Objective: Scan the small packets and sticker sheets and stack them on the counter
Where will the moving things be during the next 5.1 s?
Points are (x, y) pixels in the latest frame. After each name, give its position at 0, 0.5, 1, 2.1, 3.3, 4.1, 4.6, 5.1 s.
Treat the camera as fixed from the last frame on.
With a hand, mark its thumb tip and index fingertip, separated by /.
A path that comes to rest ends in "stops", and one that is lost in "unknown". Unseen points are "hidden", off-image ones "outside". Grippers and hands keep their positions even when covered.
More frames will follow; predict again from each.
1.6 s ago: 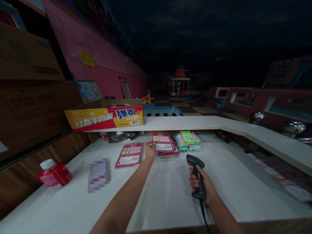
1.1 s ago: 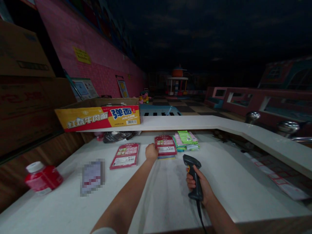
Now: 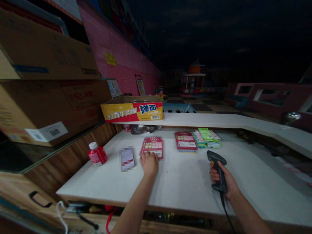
black handheld barcode scanner: (219, 170) (219, 171) (197, 177) (216, 168) (217, 169) (218, 171) (216, 171) (196, 177)
pink sticker packet: (152, 147) (154, 149) (154, 146) (157, 146) (187, 141) stops
left hand: (157, 155)/(154, 155) (155, 158)/(143, 151) (150, 154)/(147, 151) (154, 151)/(148, 149) (173, 144)/(171, 140) (155, 156)/(148, 154) (153, 159)/(144, 149) (150, 156)/(151, 149)
right hand: (216, 162)/(213, 164) (215, 163)/(213, 165) (191, 168)/(190, 172) (214, 160)/(212, 164) (213, 160)/(211, 164) (214, 163)/(213, 166) (213, 164)/(211, 166) (190, 168)/(189, 171)

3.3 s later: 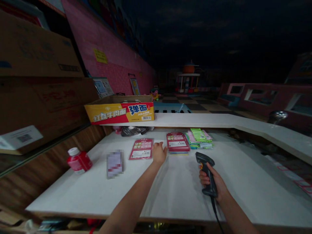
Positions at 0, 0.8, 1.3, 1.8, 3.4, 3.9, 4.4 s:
black handheld barcode scanner: (208, 173) (209, 175) (208, 175) (187, 184) (181, 174) (211, 174) (208, 174)
pink sticker packet: (142, 149) (142, 149) (145, 154) (144, 149) (145, 149) (149, 148) (168, 135)
left hand: (165, 147)/(162, 143) (144, 161)/(138, 159) (142, 164)/(133, 153) (140, 161)/(140, 153) (142, 158)/(140, 153) (142, 154)/(140, 150) (161, 138)/(161, 137)
right hand: (205, 164)/(202, 168) (206, 167)/(204, 170) (205, 168)/(203, 170) (180, 174)/(180, 176) (174, 165)/(176, 170) (209, 165)/(205, 169) (206, 163)/(201, 167)

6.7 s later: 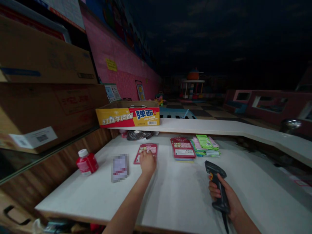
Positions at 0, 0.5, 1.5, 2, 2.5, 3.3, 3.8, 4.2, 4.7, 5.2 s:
black handheld barcode scanner: (218, 185) (219, 186) (216, 185) (181, 192) (180, 188) (200, 179) (218, 181) stops
pink sticker packet: (146, 153) (149, 155) (150, 150) (150, 150) (150, 150) (149, 150) (163, 152) (178, 145) (183, 147) (183, 146)
left hand: (153, 157)/(150, 152) (151, 163)/(140, 159) (146, 159)/(141, 157) (146, 159)/(143, 158) (147, 159)/(144, 158) (146, 157)/(143, 157) (155, 154)/(153, 151) (172, 146)/(170, 144) (176, 149)/(174, 149) (175, 149)/(172, 147)
right hand: (216, 176)/(212, 178) (216, 176)/(212, 179) (210, 176)/(208, 180) (173, 181)/(175, 187) (172, 178)/(175, 184) (195, 168)/(193, 173) (215, 170)/(211, 174) stops

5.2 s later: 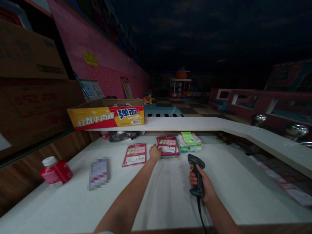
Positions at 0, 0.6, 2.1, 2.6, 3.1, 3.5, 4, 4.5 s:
black handheld barcode scanner: (197, 174) (197, 173) (198, 177) (165, 191) (156, 188) (191, 178) (198, 175) (197, 174)
pink sticker packet: (135, 154) (135, 154) (134, 158) (128, 152) (130, 151) (129, 151) (151, 151) (167, 145)
left hand: (160, 148)/(157, 146) (160, 150)/(160, 151) (133, 162)/(125, 157) (125, 161)/(121, 162) (126, 161)/(122, 162) (126, 159)/(121, 160) (140, 153)/(139, 153) (158, 146)/(157, 146)
right hand: (195, 164)/(192, 168) (195, 164)/(192, 168) (196, 170)/(194, 171) (159, 182)/(160, 185) (150, 177)/(152, 184) (187, 169)/(183, 175) (195, 165)/(192, 170) (194, 164)/(191, 169)

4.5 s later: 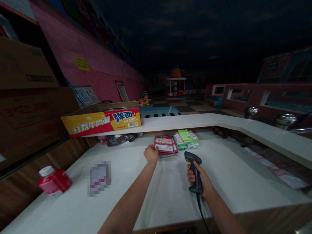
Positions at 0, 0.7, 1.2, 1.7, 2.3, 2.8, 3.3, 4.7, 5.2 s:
black handheld barcode scanner: (195, 170) (195, 171) (195, 171) (185, 179) (170, 186) (182, 181) (197, 174) (195, 172) (191, 175)
pink sticker packet: (169, 146) (169, 146) (169, 146) (169, 146) (169, 146) (169, 146) (169, 146) hidden (149, 151)
pink sticker packet: (164, 144) (166, 145) (157, 147) (143, 153) (142, 153) (133, 163) (129, 161) (125, 161) (125, 161)
left hand: (157, 147)/(155, 146) (162, 149)/(156, 150) (154, 152)/(150, 152) (138, 165)/(135, 164) (137, 165)/(136, 164) (130, 170)/(126, 162) (137, 169)/(135, 166) unknown
right hand: (192, 161)/(189, 166) (192, 161)/(189, 166) (192, 162)/(189, 167) (180, 170)/(179, 175) (164, 177)/(166, 182) (175, 171)/(177, 176) (195, 167)/(193, 170) (192, 162)/(189, 167) (187, 165)/(184, 170)

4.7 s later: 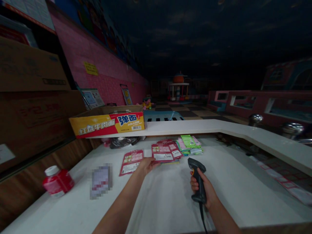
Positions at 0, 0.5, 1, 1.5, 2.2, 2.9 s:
black handheld barcode scanner: (198, 179) (195, 181) (181, 189) (189, 184) (198, 183) (198, 181)
pink sticker packet: hidden (153, 154) (152, 153) (143, 155) (136, 163) (131, 163)
right hand: (195, 168)/(192, 173) (190, 171)/(188, 176) (173, 181)/(176, 185) (183, 173)/(183, 179) (195, 172)/(191, 177) (196, 170)/(191, 175)

